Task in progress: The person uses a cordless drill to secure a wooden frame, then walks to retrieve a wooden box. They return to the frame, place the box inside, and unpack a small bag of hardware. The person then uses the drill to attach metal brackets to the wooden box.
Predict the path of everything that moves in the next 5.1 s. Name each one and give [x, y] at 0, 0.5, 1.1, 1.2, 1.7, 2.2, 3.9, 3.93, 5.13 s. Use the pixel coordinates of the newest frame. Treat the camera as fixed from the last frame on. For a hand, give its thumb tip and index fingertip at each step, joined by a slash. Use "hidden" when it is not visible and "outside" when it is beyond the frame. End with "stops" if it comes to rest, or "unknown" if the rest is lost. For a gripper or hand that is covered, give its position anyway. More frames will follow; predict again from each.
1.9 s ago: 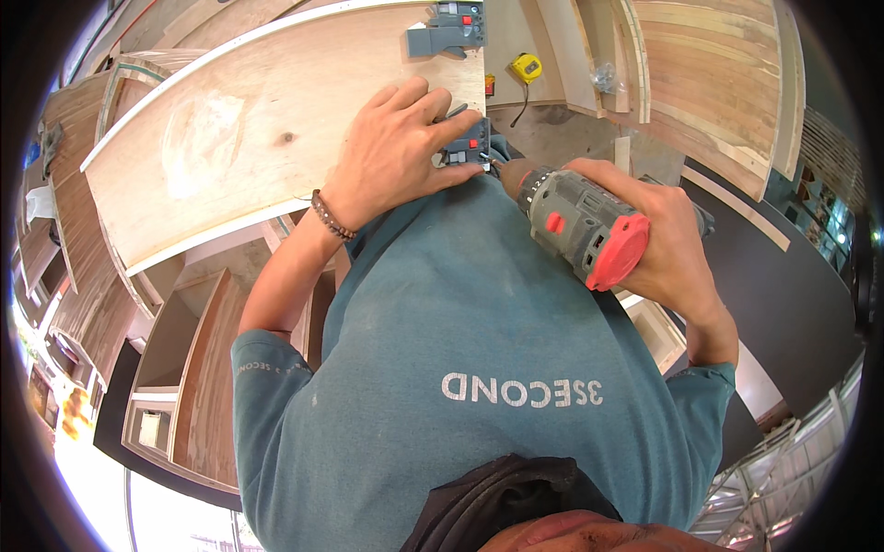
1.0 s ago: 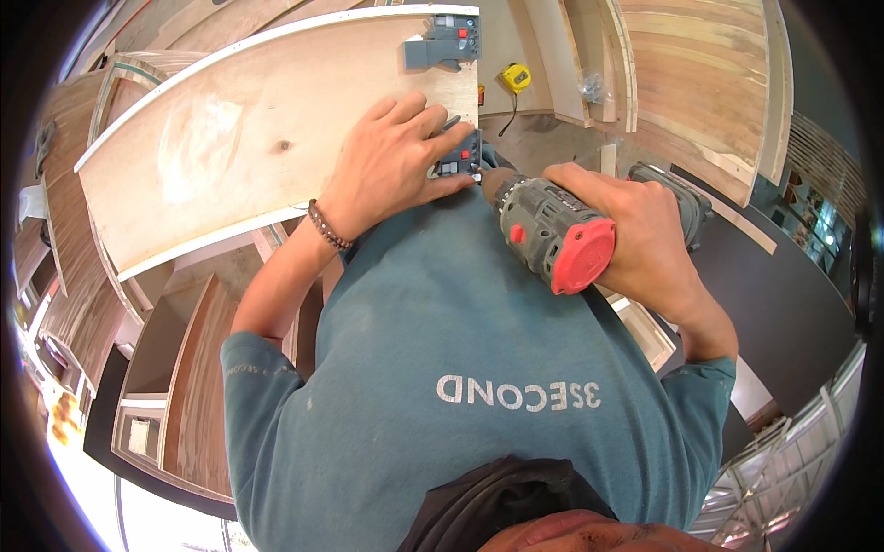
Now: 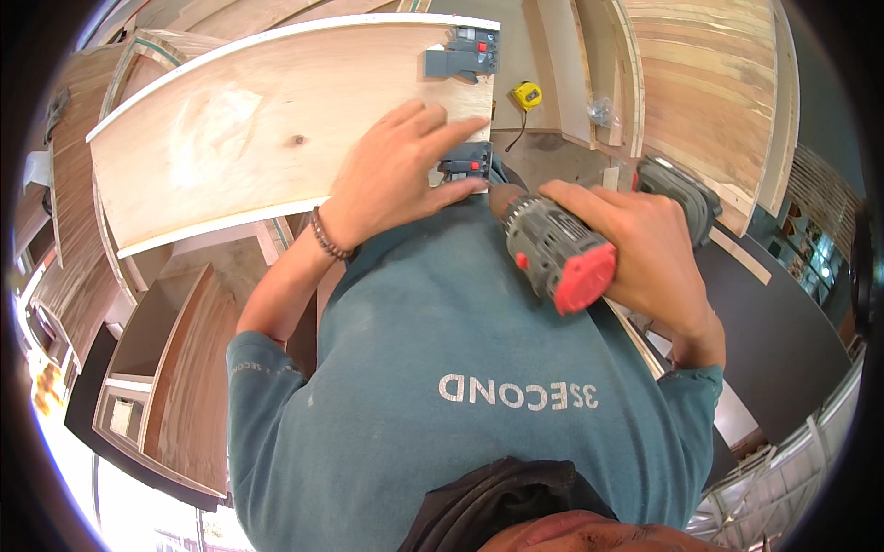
grey and red cordless drill: [559, 248] [593, 281] [581, 288] [582, 283] [595, 276] [594, 266] [590, 235] [590, 235] [579, 218]
left hand: [472, 175]/[480, 125] [442, 138]/[455, 126] [432, 155]/[447, 140] [437, 161]/[452, 144] [450, 160]/[455, 142] [434, 148]/[440, 137] [493, 167]/[518, 160] [493, 166]/[518, 160] [492, 184]/[519, 198]
right hand: [572, 255]/[556, 196] [572, 299]/[582, 217] [564, 312]/[573, 233] [564, 308]/[572, 231] [573, 299]/[582, 227] [576, 292]/[582, 220] [573, 260]/[578, 192] [573, 260]/[578, 192] [570, 240]/[569, 178]

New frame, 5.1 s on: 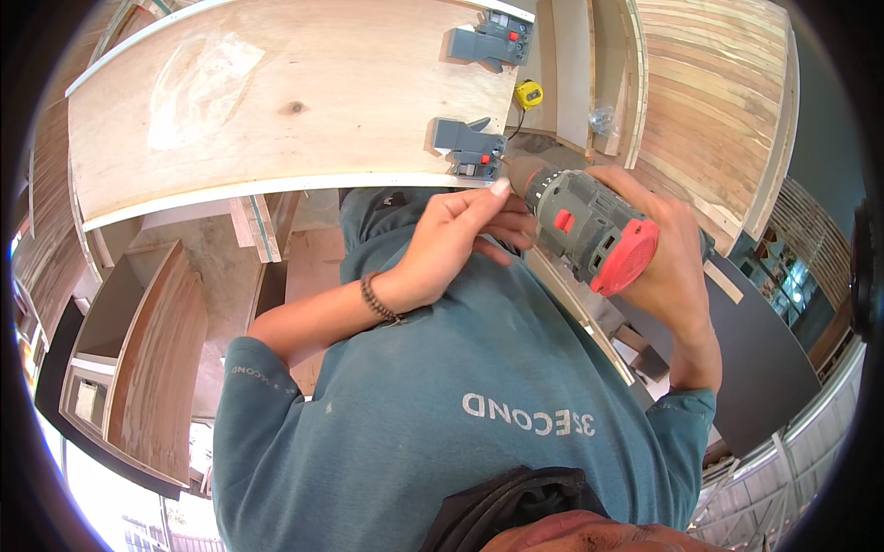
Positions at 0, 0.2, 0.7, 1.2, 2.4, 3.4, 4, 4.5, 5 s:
grey and red cordless drill: [588, 228] [586, 222] [585, 211] [706, 161] [541, 40] stops
plywood drawer box with grey brackets: [294, 102] [294, 102] [292, 100] [283, 92] [280, 93] [272, 90] [272, 90] [274, 118] [267, 86]
left hand: [504, 182]/[526, 200] [475, 187]/[476, 179] [450, 134]/[450, 110] [216, 99]/[190, 71] outside outside [161, 217]/[152, 234] [98, 229]/[110, 216] [112, 214]/[122, 193]
right hand: [579, 250]/[589, 187] [580, 247]/[587, 185] [595, 240]/[584, 173] [658, 175]/[678, 125] [508, 45]/[562, 25] [489, 123]/[504, 95] [413, 168]/[421, 141] [413, 170]/[422, 152] [450, 132]/[466, 122]

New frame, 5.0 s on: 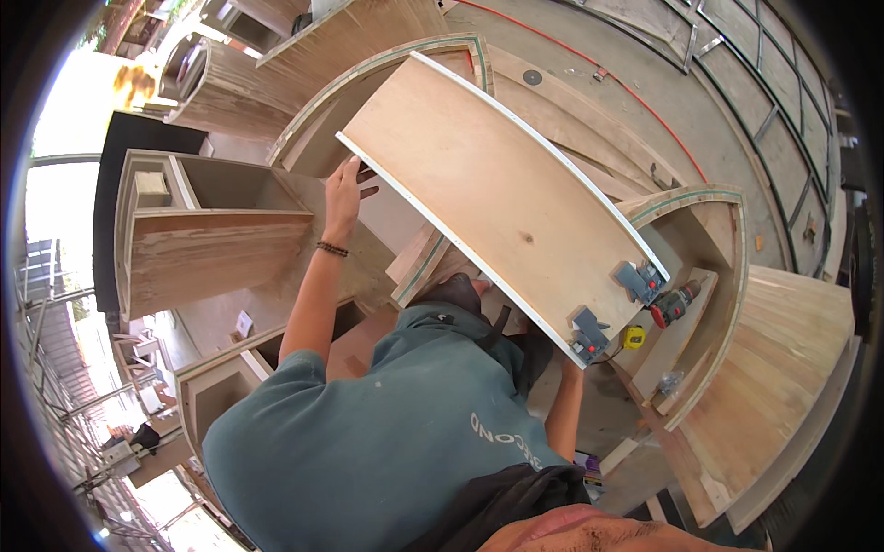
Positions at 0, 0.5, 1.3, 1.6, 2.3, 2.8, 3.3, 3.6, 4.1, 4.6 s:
plywood drawer box with grey brackets: [508, 207] [506, 201] [518, 222] [557, 249] outside outside outside outside outside [709, 550]
left hand: [353, 155]/[365, 153] [341, 144]/[351, 137] [340, 122]/[364, 114] [319, 103]/[349, 77] [696, 549]/[730, 525] outside [701, 537]/[693, 536] [712, 507]/[705, 507] [718, 489]/[715, 490] [721, 483]/[718, 479]
right hand: [563, 330]/[578, 331] [591, 294]/[599, 302] [605, 284]/[592, 291] [643, 354]/[621, 343] outside outside outside outside outside outside

